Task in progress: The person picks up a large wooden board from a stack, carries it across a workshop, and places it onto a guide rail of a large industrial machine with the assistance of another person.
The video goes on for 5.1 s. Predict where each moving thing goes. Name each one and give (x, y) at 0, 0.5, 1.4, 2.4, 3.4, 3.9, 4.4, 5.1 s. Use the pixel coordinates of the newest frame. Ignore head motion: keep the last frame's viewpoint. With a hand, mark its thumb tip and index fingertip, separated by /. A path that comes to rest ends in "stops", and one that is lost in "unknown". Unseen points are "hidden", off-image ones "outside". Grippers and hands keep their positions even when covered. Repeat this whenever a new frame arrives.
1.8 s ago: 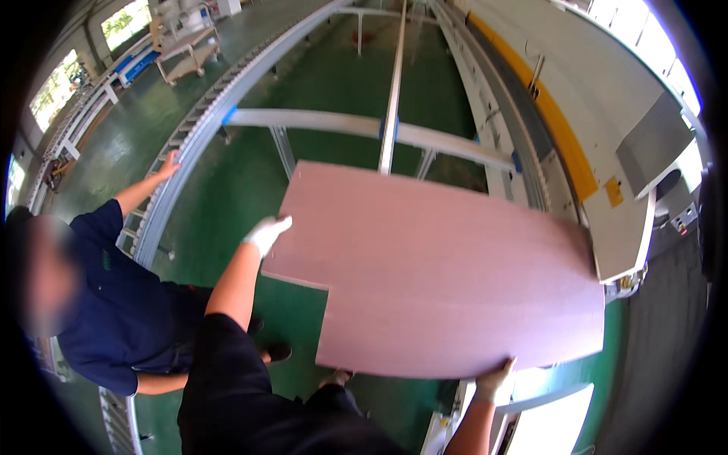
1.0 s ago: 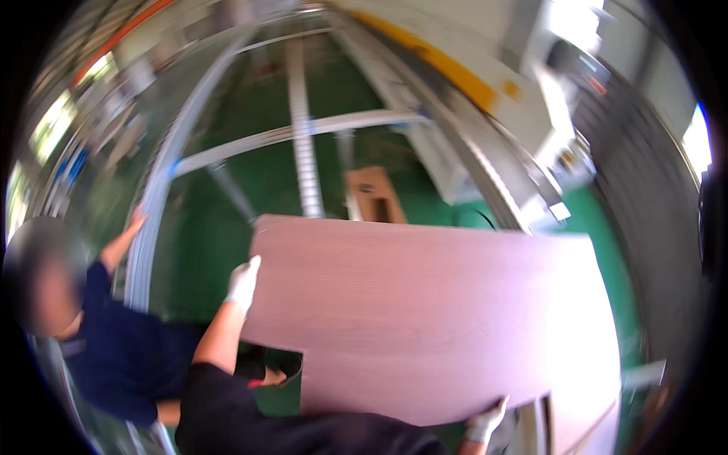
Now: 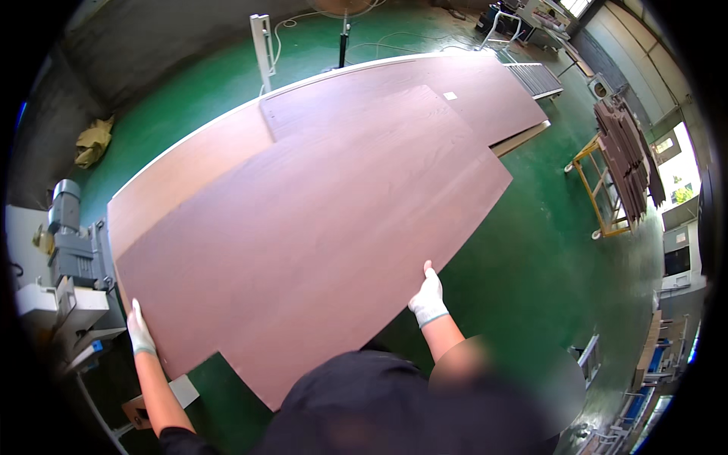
notched pinkish-brown wooden board: (324, 227) (412, 115) (337, 115) stops
left hand: (133, 298)/(145, 299) (286, 165)/(263, 158) (314, 278)/(297, 280) (87, 410)/(87, 401) (189, 282)/(173, 286) (319, 363)/(312, 368) (316, 383)/(315, 384) unknown
right hand: (431, 261)/(416, 260) (464, 170)/(469, 155) (355, 158)/(349, 137) (281, 188)/(288, 179) (286, 196)/(286, 173) (272, 209)/(266, 185) (343, 186)/(353, 162) (348, 177)/(358, 157)

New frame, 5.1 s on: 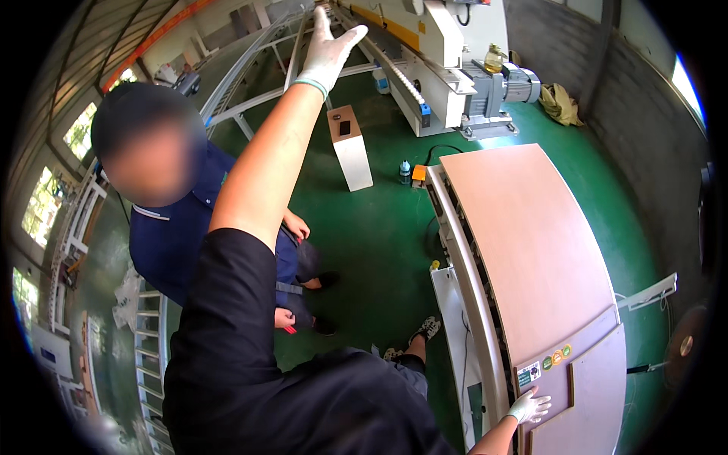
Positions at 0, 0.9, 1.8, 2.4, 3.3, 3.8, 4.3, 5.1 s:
notched pinkish-brown wooden board: (591, 415) (591, 415) (591, 415) (591, 415) outside outside outside outside
left hand: (369, 27)/(321, 9) (474, 325)/(496, 310) (343, 363)/(334, 361) outside outside outside unknown
right hand: (536, 389)/(549, 398) (544, 287)/(548, 286) (426, 427)/(437, 424) outside unknown

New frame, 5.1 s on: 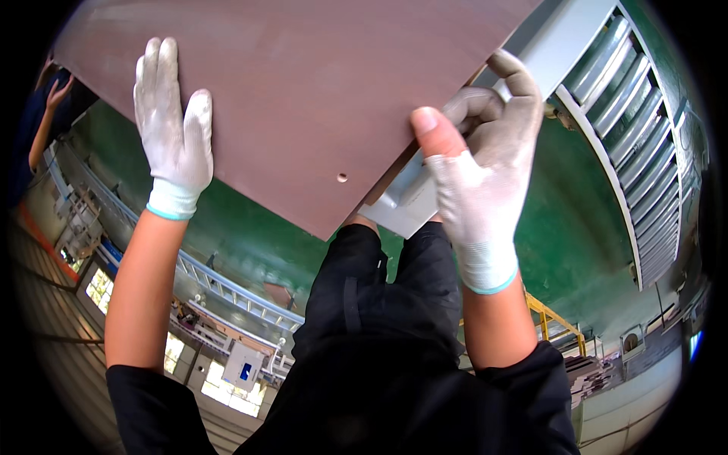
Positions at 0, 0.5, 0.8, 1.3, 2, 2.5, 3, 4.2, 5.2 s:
notched pinkish-brown wooden board: (250, 51) (354, 28) outside outside outside outside outside hidden outside
left hand: (203, 90)/(172, 40) (214, 79)/(188, 27) (241, 80)/(207, 39) (240, 90)/(235, 95) (273, 154)/(286, 149) (293, 179)/(308, 176) (240, 367)/(240, 336) (469, 145)/(399, 119) (284, 88)/(227, 44)
right hand: (411, 114)/(484, 58) (435, 114)/(457, 126) (435, 111)/(450, 131) (543, 22)/(531, 8) unknown

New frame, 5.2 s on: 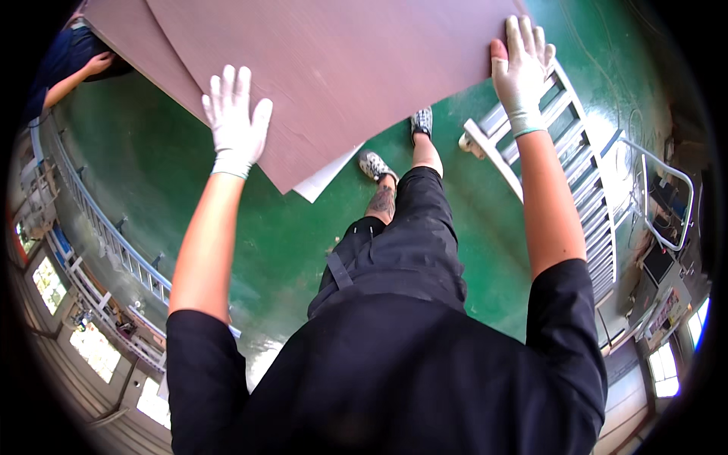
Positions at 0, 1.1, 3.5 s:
notched pinkish-brown wooden board: (330, 45) (332, 109) outside
left hand: (266, 101)/(244, 67) (252, 105)/(245, 67) (209, 51)/(201, 28)
right hand: (497, 42)/(511, 18) (351, 152)/(355, 148) (503, 25)/(499, 17)

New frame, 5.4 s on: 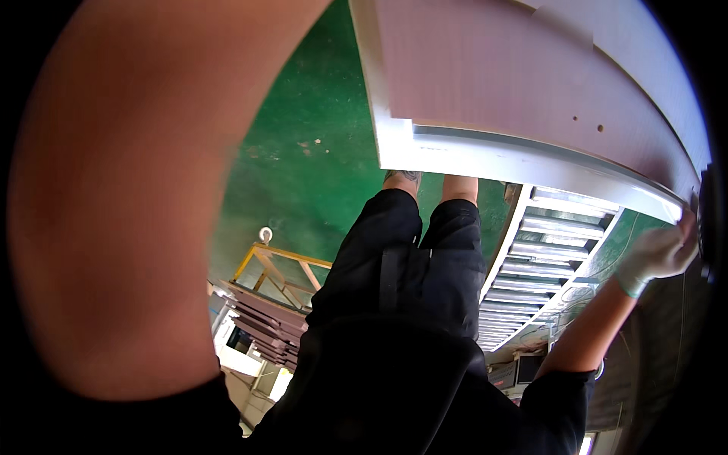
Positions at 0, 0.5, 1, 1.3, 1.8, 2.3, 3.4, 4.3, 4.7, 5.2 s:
notched pinkish-brown wooden board: (643, 45) (639, 39) (632, 30) hidden hidden hidden hidden hidden hidden hidden
right hand: (682, 209)/(683, 191) (346, 180)/(369, 112) (516, 207)/(515, 187) (675, 220)/(687, 209) unknown

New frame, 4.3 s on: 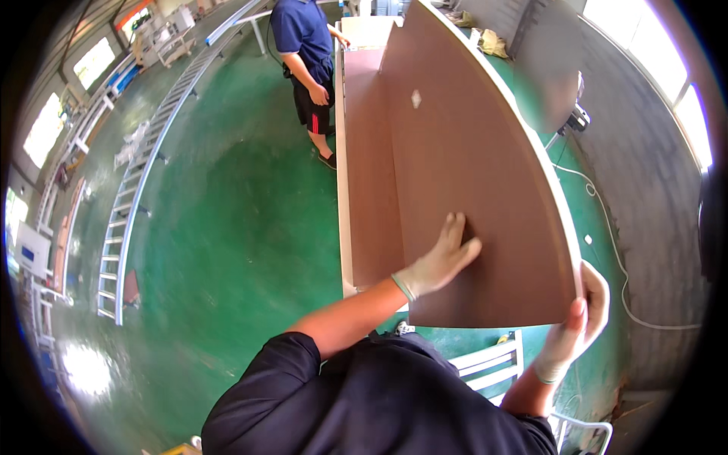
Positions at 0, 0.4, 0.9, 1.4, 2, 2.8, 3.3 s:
notched pinkish-brown wooden board: (466, 154) (340, 169) (338, 187) (363, 196) (396, 189) (423, 176) (412, 172)
left hand: (468, 253)/(455, 222) (270, 180)/(287, 170) (256, 255)/(255, 228) (284, 266)/(290, 269) (311, 283)/(308, 289) (367, 254)/(344, 242) (333, 328)/(338, 322)
right hand: (591, 306)/(577, 270) (406, 279)/(416, 271) (433, 295)/(440, 296) (462, 286)/(465, 300) (481, 306)/(485, 319) (502, 261)/(518, 255) (416, 251)/(435, 234)

